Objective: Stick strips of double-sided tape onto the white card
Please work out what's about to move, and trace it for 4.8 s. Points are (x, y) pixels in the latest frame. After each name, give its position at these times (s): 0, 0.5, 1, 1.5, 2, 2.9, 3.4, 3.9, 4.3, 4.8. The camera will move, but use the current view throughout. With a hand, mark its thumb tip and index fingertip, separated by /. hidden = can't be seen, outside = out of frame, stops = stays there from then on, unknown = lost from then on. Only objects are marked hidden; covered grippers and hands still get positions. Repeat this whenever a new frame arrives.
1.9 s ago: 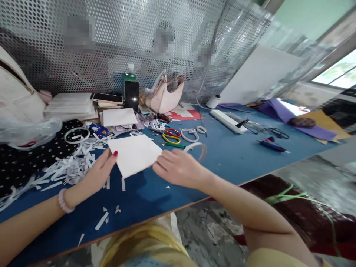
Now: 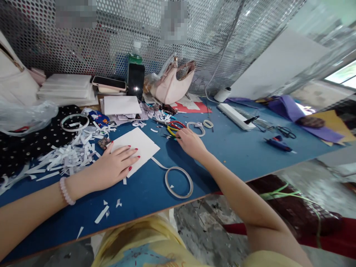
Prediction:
white card: (134, 150) (134, 150) (134, 150) (134, 150) (134, 150) (135, 151) (132, 160) (126, 177) (111, 184) (123, 168)
roll of double-sided tape: (179, 182) (179, 182) (179, 182) (179, 182) (179, 182) (178, 182) (186, 178) (173, 171) (172, 169) (175, 172)
green craft knife: (172, 137) (163, 152) (161, 150) (159, 149) (172, 144) (187, 137) stops
left hand: (130, 165)/(139, 160) (129, 167)/(139, 160) (129, 166)/(140, 159) (129, 167)/(139, 160) (129, 167)/(139, 161) (130, 174)/(133, 148) unknown
right hand: (176, 137)/(175, 138) (165, 151)/(163, 153) (163, 149)/(161, 151) (161, 147)/(161, 150) (166, 146)/(167, 149) (160, 161)/(163, 161) (173, 154)/(174, 157) (167, 150)/(168, 149) (165, 150)/(165, 149) (165, 151)/(166, 151)

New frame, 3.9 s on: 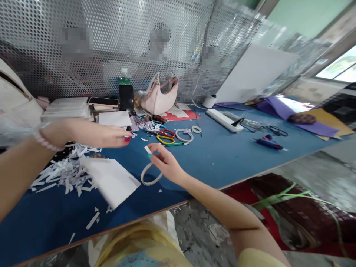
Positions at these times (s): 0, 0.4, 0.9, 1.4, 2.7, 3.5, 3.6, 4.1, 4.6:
white card: (110, 180) (104, 192) (111, 175) (119, 155) (139, 179) (136, 177) stops
roll of double-sided tape: (152, 174) (153, 173) (156, 175) (162, 165) (178, 162) (182, 167) (182, 171) stops
left hand: (129, 160)/(134, 140) (78, 244)/(125, 192) (98, 200)/(116, 191) (131, 122)/(132, 127) (133, 172)/(130, 177) (126, 188)/(127, 193) (126, 189)/(128, 195) (126, 188)/(122, 195) (126, 191)/(118, 205)
right hand: (150, 156)/(152, 155) (149, 157)/(150, 156) (149, 158)/(151, 157) (167, 146)/(166, 149) (169, 160)/(167, 163) (162, 181)/(161, 169) (151, 188)/(148, 178) (137, 190)/(134, 188) (138, 192)/(135, 190)

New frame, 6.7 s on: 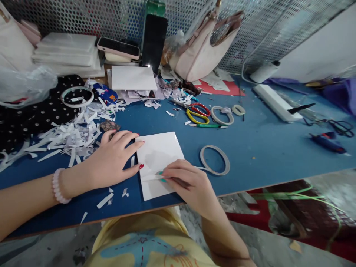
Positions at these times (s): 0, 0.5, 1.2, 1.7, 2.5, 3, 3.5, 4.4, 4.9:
left hand: (139, 161)/(142, 145) (140, 161)/(143, 145) (140, 164)/(145, 149) (139, 164)/(146, 156) (130, 181)/(144, 188) (130, 182)/(143, 188) (134, 187)/(145, 187) (135, 188)/(145, 189) (136, 190)/(148, 187)

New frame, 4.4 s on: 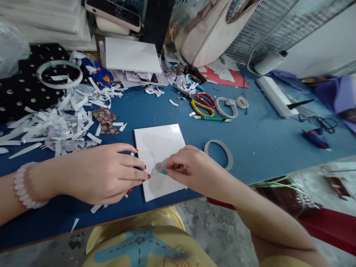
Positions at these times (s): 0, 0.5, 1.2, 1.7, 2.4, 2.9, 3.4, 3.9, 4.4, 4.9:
white card: (161, 159) (161, 159) (161, 159) (161, 159) (161, 159) (161, 159) (161, 159) (161, 159) (161, 159) (173, 161)
left hand: (135, 191)/(145, 189) (137, 193)/(149, 187) (140, 193)/(149, 186) (143, 183)/(160, 173) (140, 198)/(163, 179) (139, 198)/(163, 180) (138, 195)/(163, 179) (138, 196)/(163, 179) (153, 196)/(168, 172) (140, 176)/(156, 170)
right hand: (166, 168)/(166, 175) (165, 168)/(167, 175) (191, 159)/(186, 155) (191, 159)/(191, 161) (191, 162)/(197, 168) (191, 161)/(195, 168) (190, 160)/(194, 167) (189, 160)/(194, 166) (177, 160)/(187, 161) (197, 154)/(215, 158)

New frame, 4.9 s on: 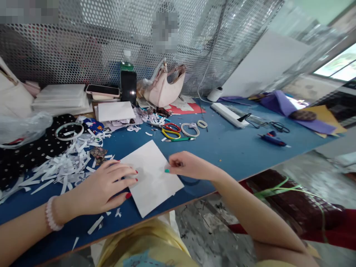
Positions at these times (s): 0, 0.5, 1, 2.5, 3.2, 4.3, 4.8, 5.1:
white card: (150, 177) (135, 165) (130, 159) (130, 158) (130, 158) (130, 158) (130, 158) (129, 161)
roll of double-sided tape: (189, 174) (177, 163) (170, 165) stops
green craft knife: (180, 139) (180, 139) (180, 139) (181, 142) (160, 163) (180, 158) (173, 148) (179, 149)
left hand: (125, 190)/(138, 185) (121, 157)/(128, 161) (117, 160)/(101, 141) (129, 188)/(140, 174) (129, 188)/(140, 175) (129, 188)/(140, 175) (125, 186)/(136, 160) (118, 183)/(117, 148)
right hand: (166, 169)/(178, 170) (153, 179)/(163, 185) (168, 190)/(156, 178) (181, 145)/(178, 146) (163, 164)/(160, 165) (167, 163)/(161, 164) (169, 150)/(164, 148) (155, 178)/(153, 176)

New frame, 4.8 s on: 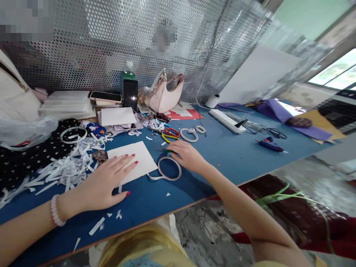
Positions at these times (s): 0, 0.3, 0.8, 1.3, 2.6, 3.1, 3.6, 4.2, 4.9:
white card: (131, 162) (130, 163) (135, 163) (135, 162) (134, 164) (143, 157) (154, 150) (140, 184) (139, 173)
roll of double-sided tape: (170, 168) (169, 168) (171, 167) (170, 168) (171, 170) (183, 167) (183, 166) (181, 166) (170, 171)
left hand: (125, 187)/(137, 162) (119, 185)/(118, 151) (121, 184)/(120, 148) (122, 183)/(121, 149) (123, 185)/(124, 159) unknown
right hand: (169, 153)/(164, 152) (155, 180)/(153, 178) (162, 179)/(159, 183) (163, 178)/(160, 183) (162, 189)/(160, 190) (173, 170)/(177, 165) (178, 156)/(188, 153) (181, 157)/(181, 153) (157, 180)/(144, 181)

